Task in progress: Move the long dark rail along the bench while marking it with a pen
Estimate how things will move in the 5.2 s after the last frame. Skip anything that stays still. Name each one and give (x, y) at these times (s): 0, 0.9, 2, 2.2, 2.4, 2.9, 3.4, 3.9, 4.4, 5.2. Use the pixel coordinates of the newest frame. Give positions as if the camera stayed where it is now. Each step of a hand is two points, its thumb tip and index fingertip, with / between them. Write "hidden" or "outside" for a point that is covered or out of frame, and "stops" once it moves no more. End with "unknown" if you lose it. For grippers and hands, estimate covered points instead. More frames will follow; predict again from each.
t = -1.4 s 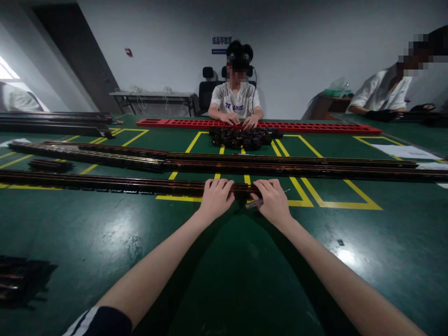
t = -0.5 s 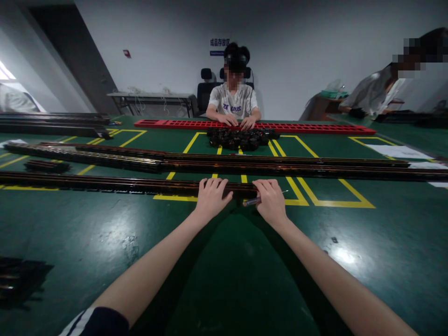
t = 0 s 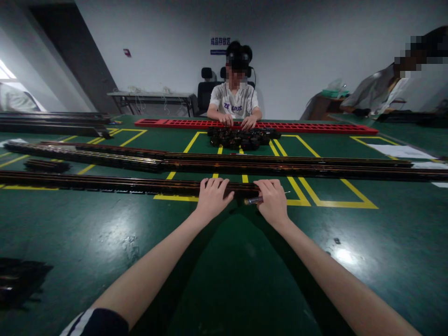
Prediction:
long dark rail with copper strips: (122, 186) (122, 185) (128, 185) (132, 186) (133, 186) (134, 186) (135, 186) (150, 187) (150, 187) (170, 188)
right hand: (264, 194)/(253, 183) (252, 192)/(252, 185) (261, 191)/(255, 184) (265, 194)/(256, 182) (261, 194)/(253, 184) (249, 193)/(252, 184) (253, 192)/(255, 184) (260, 193)/(254, 184) (249, 192)/(253, 184) (265, 195)/(255, 183)

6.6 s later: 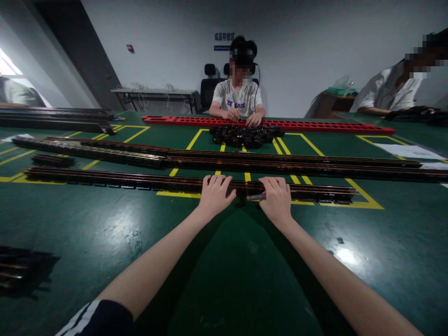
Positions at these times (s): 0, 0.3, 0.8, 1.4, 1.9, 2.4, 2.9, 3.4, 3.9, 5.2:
long dark rail with copper strips: (189, 184) (191, 185) (191, 185) (190, 185) (191, 185) (204, 186) (205, 187) (205, 186) (220, 187) (241, 188)
right hand: (268, 193)/(258, 181) (269, 193)/(260, 182) (254, 190)/(256, 182) (253, 191)/(257, 182) (255, 190)/(255, 182) (267, 193)/(258, 181) (257, 192)/(254, 182) (252, 191)/(256, 183) (267, 193)/(259, 181) (270, 192)/(258, 182)

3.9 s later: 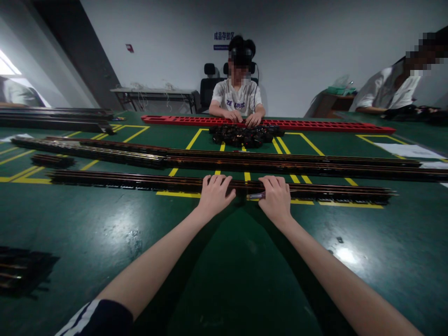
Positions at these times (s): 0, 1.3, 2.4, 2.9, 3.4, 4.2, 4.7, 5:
long dark rail with copper strips: (220, 187) (241, 188) (253, 188) (263, 190) (264, 190) (279, 191) stops
right hand: (266, 193)/(258, 181) (269, 191)/(258, 182) (265, 192)/(258, 180) (259, 192)/(256, 181) stops

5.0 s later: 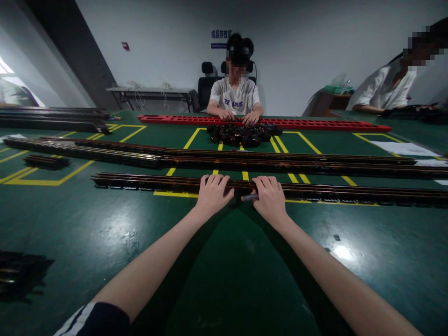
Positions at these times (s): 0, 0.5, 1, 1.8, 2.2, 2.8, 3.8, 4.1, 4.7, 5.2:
long dark rail with copper strips: (277, 190) (291, 192) (291, 192) (305, 192) (305, 193) (309, 193) (321, 193) (321, 193) (335, 194) (334, 195)

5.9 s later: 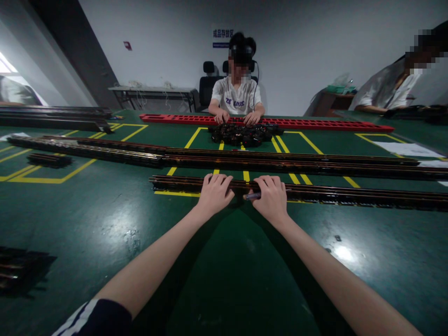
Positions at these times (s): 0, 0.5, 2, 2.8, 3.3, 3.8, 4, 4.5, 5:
long dark rail with copper strips: (337, 195) (350, 196) (361, 197) (360, 196) (359, 196) (357, 199) (355, 198) (344, 197) (323, 194)
purple pen: (254, 196) (256, 195) (255, 195) (258, 195) (258, 196) (264, 201) (264, 203) (279, 205) (230, 187)
left hand: (231, 188)/(232, 178) (234, 188)/(232, 178) (233, 188)/(231, 178) (234, 188)/(231, 180) (234, 187)/(232, 180) (199, 170)/(205, 173) (175, 172)/(182, 174) (176, 173)/(182, 186) (175, 174)/(181, 186)
right hand: (254, 190)/(254, 183) (265, 191)/(256, 182) (263, 193)/(256, 182) (264, 192)/(256, 183) (264, 192)/(256, 184) (263, 189)/(258, 185) (264, 189)/(257, 186) (265, 190)/(264, 191) (216, 182)/(215, 176)

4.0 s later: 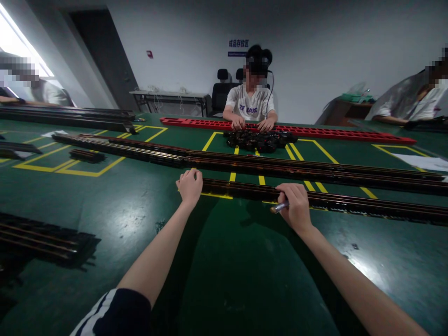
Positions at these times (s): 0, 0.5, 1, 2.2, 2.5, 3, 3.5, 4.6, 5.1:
long dark rail with copper strips: (374, 208) (364, 206) (342, 202) (321, 201) stops
purple pen: (281, 207) (296, 210) (249, 190) (222, 181) (222, 180) (223, 180) stops
left hand: (197, 173)/(202, 175) (197, 174)/(201, 186) stops
right hand: (281, 194)/(274, 191) (282, 195)/(281, 196) (236, 184)/(235, 179) (205, 178)/(209, 183) (206, 178)/(209, 183) (206, 178)/(210, 186) stops

